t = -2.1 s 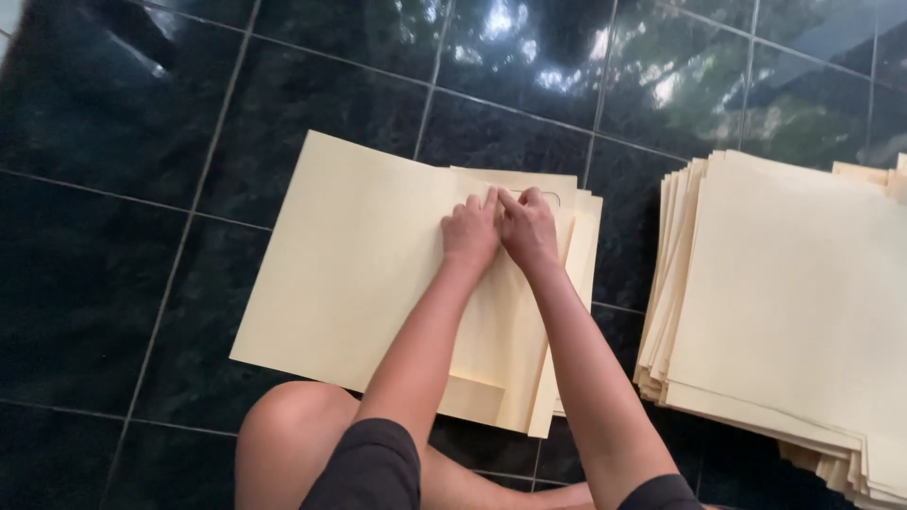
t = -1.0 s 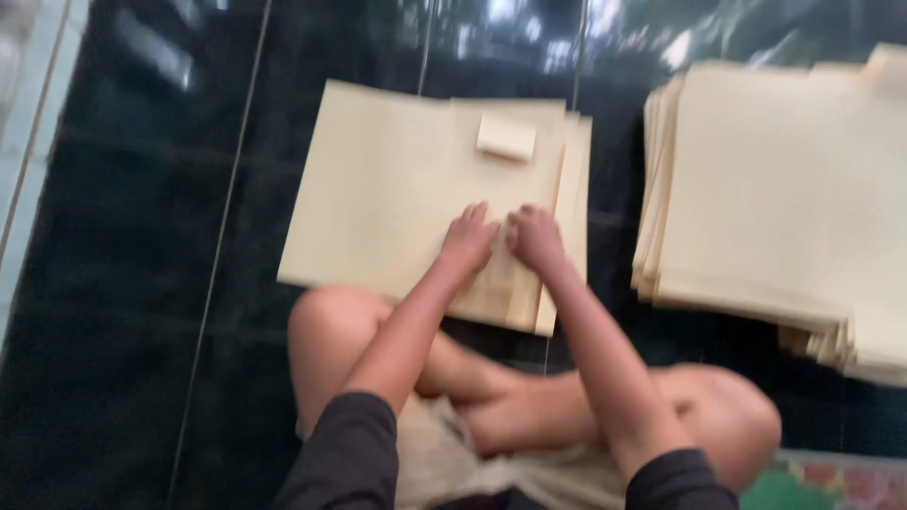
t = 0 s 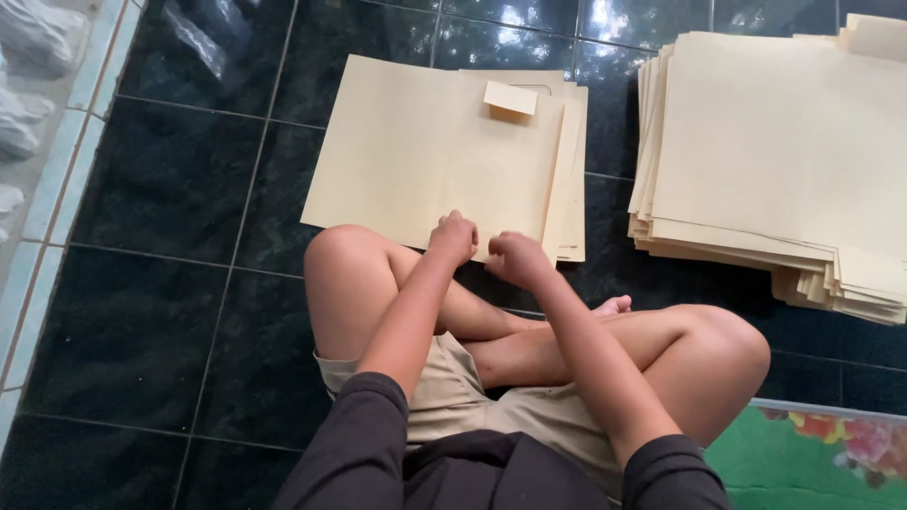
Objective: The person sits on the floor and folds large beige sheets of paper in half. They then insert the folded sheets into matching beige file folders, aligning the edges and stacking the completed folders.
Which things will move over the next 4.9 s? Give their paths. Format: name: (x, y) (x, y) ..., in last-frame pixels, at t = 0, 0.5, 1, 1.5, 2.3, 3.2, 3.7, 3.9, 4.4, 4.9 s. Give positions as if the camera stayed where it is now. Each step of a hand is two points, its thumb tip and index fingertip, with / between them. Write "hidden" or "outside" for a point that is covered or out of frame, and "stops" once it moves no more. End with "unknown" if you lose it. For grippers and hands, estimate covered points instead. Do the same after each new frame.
beige printed file folder: (446, 159) (449, 159) (451, 160) (466, 144) (465, 148) (471, 148) (471, 149) (475, 147) (528, 154) (540, 179)
left hand: (475, 248)/(471, 245) (476, 255)/(476, 255) (490, 252)/(482, 249) (482, 216)/(474, 241) (508, 225)/(482, 236) (493, 230)/(472, 232) (463, 199)/(449, 200) (462, 209)/(458, 212) (499, 258)/(474, 207) (481, 242)/(483, 217)
right hand: (493, 261)/(495, 254) (503, 261)/(506, 259) (510, 261)/(515, 256) (518, 243)/(525, 240) (510, 246)/(519, 244) (508, 249)/(517, 247) (507, 252)/(516, 250) (506, 254)/(515, 252) (509, 262)/(514, 265) (493, 245)/(492, 246)

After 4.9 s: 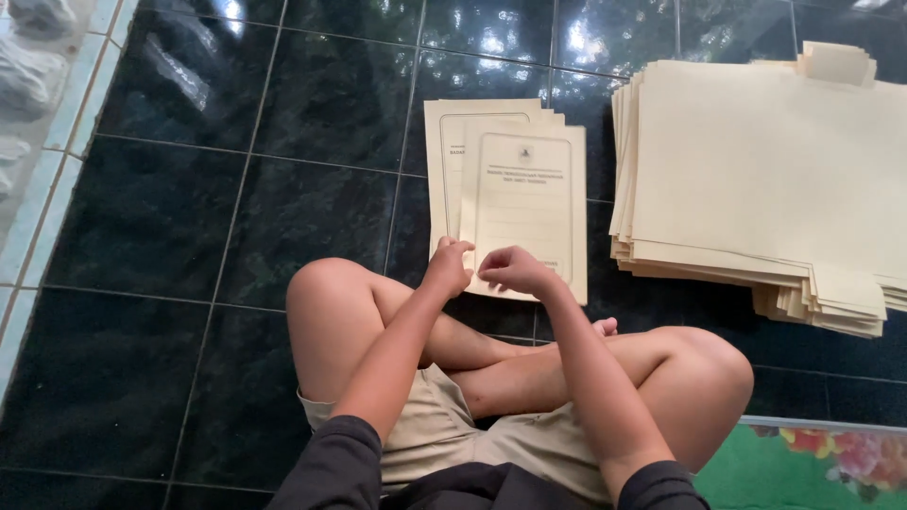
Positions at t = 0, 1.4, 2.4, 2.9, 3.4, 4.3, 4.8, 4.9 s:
beige printed file folder: (524, 210) (539, 218) (539, 218) (535, 215) (526, 230) (515, 215) (526, 217) (525, 214)
left hand: (470, 274)/(471, 248) (478, 279)/(474, 259) (477, 276)/(472, 259) (469, 265)/(470, 256) (469, 268)/(468, 254) (475, 251)/(455, 216) (475, 262)/(454, 215) (471, 264)/(453, 217)
right hand: (482, 277)/(481, 277) (483, 277)/(482, 264) (483, 274)/(481, 264) (481, 260)/(479, 260) (473, 227)/(475, 230) (461, 143)/(460, 143) (471, 196)/(470, 198) (470, 207)/(469, 209)

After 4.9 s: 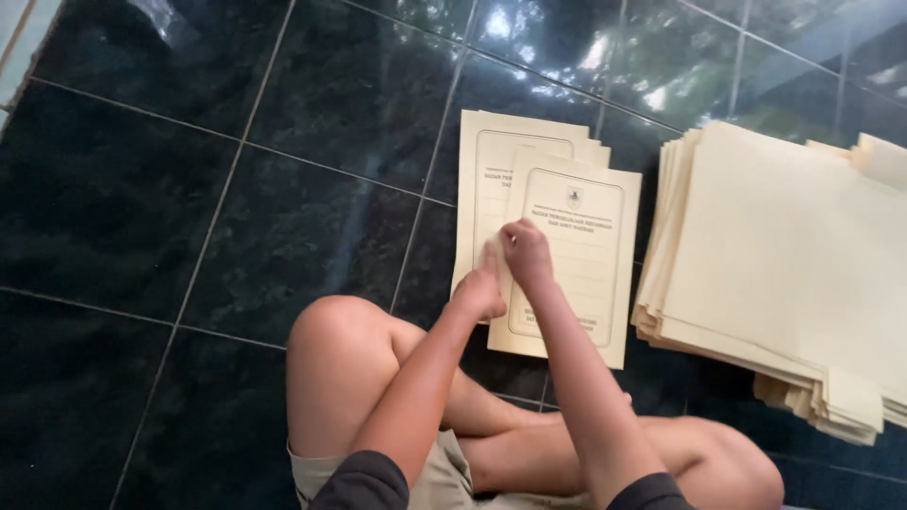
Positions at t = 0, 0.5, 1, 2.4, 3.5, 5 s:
beige printed file folder: (565, 259) (575, 256) (576, 258) (551, 235) (593, 272) (576, 247)
small stack of folded beige folders: (489, 191) (489, 191) (489, 191) (541, 245) (610, 246) (585, 236)
left hand: (498, 305)/(485, 245) (492, 303)/(497, 252) (491, 308)/(498, 281) (509, 262)/(482, 264) (569, 252)/(535, 239) (520, 255)/(505, 231)
right hand: (503, 236)/(502, 237) (505, 295)/(503, 293) (495, 327)/(498, 331) (580, 278)/(590, 289) (636, 291)/(660, 268) (612, 280)/(619, 255)

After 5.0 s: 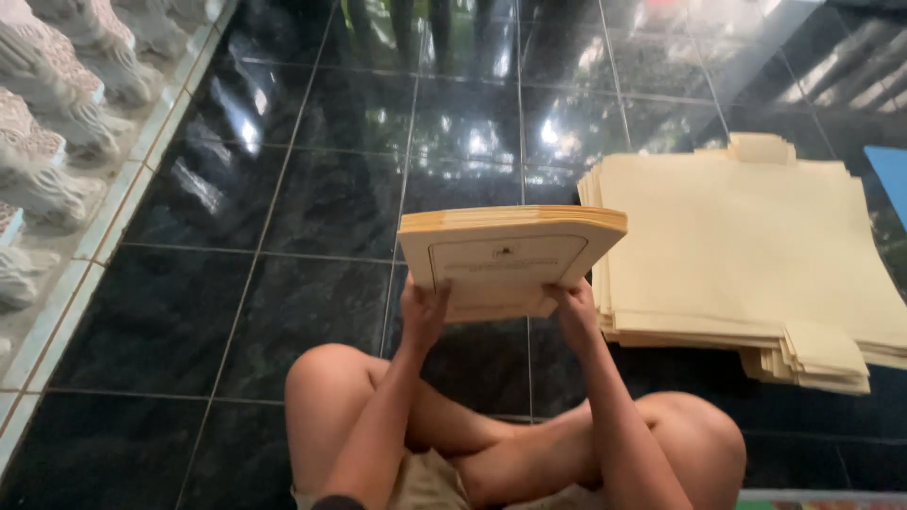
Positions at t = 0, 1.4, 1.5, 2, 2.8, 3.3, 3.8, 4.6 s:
beige printed file folder: (503, 269) (484, 297) (484, 295) (466, 352) stops
small stack of folded beige folders: (506, 258) (484, 300) (484, 298) (466, 357) stops
beige folder sheet with tabs: (737, 238) (737, 238) (737, 238) (737, 238) (754, 246) (738, 238) (551, 252) (473, 270)
left hand: (448, 281)/(436, 268) (451, 320)/(426, 299) (453, 320)/(426, 295) (470, 299)/(461, 279) (623, 289)/(592, 273) (582, 272)/(570, 277) (421, 280)/(407, 263) (476, 350)/(481, 313)
right hand: (549, 291)/(551, 270) (525, 341)/(544, 317) (526, 338)/(543, 312) (531, 308)/(545, 285) (636, 252)/(642, 252) (616, 268)/(620, 267) (523, 320)/(526, 306) (513, 346)/(511, 322)

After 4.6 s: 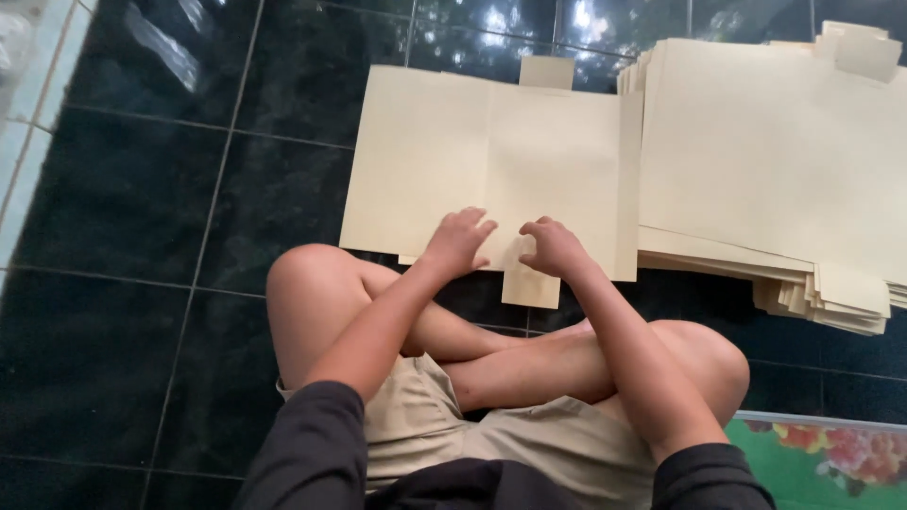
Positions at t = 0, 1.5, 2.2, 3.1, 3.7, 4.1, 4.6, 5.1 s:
beige folder sheet with tabs: (492, 173) (464, 150) (466, 151) (469, 149) (469, 152) stops
left hand: (484, 262)/(493, 222) (492, 263)/(497, 218) (485, 261)/(484, 258) (487, 253)/(494, 253) (487, 264)/(497, 257) (487, 264)/(494, 254) (489, 257)/(489, 256) (482, 258)/(479, 258)
right hand: (524, 260)/(524, 234) (509, 234)/(506, 224) (507, 254)/(507, 259) (541, 254)/(543, 262) (512, 257)/(511, 260) (518, 254)/(514, 256) (541, 259)/(537, 264) (557, 263)/(554, 268)

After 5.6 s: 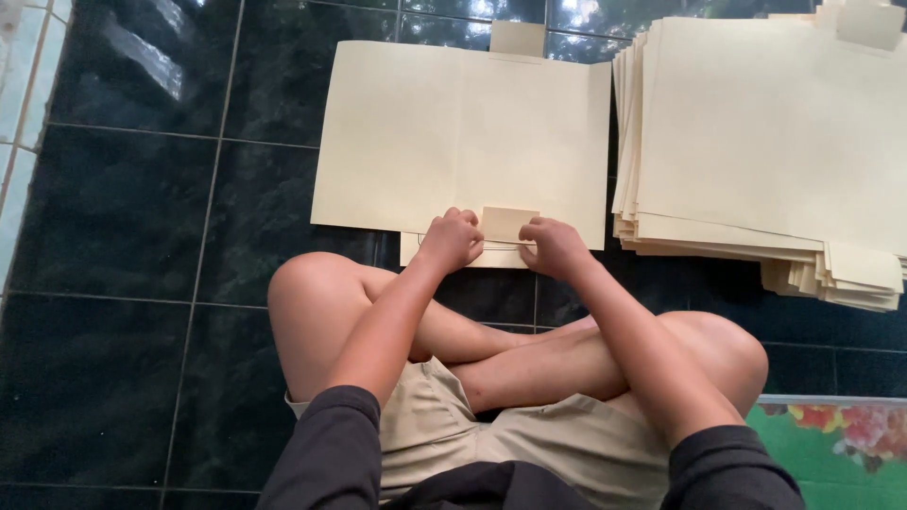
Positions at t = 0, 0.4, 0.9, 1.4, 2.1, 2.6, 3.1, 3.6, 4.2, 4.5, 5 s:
beige folder sheet with tabs: (462, 142) (459, 141) (457, 143) (460, 140) (460, 145) (463, 142) (467, 140) (471, 141) (449, 143) (410, 145) (369, 163)
left hand: (480, 240)/(473, 247) (486, 243)/(473, 245) (495, 245)/(473, 239) (483, 241)/(475, 244) (482, 243)/(473, 236) (489, 243)/(477, 234) (492, 241)/(477, 233) (482, 238)/(478, 228) (479, 214)/(472, 213) (444, 223)/(440, 221) (440, 239)/(445, 211)
right hand: (524, 249)/(526, 242) (503, 247)/(514, 253) (501, 246)/(513, 252) (528, 247)/(535, 253) (488, 249)/(506, 256) (532, 249)/(537, 251) (559, 247)/(558, 250) (556, 245)/(584, 238) (582, 230)/(598, 202) (548, 233)/(552, 210) (497, 231)/(504, 236)

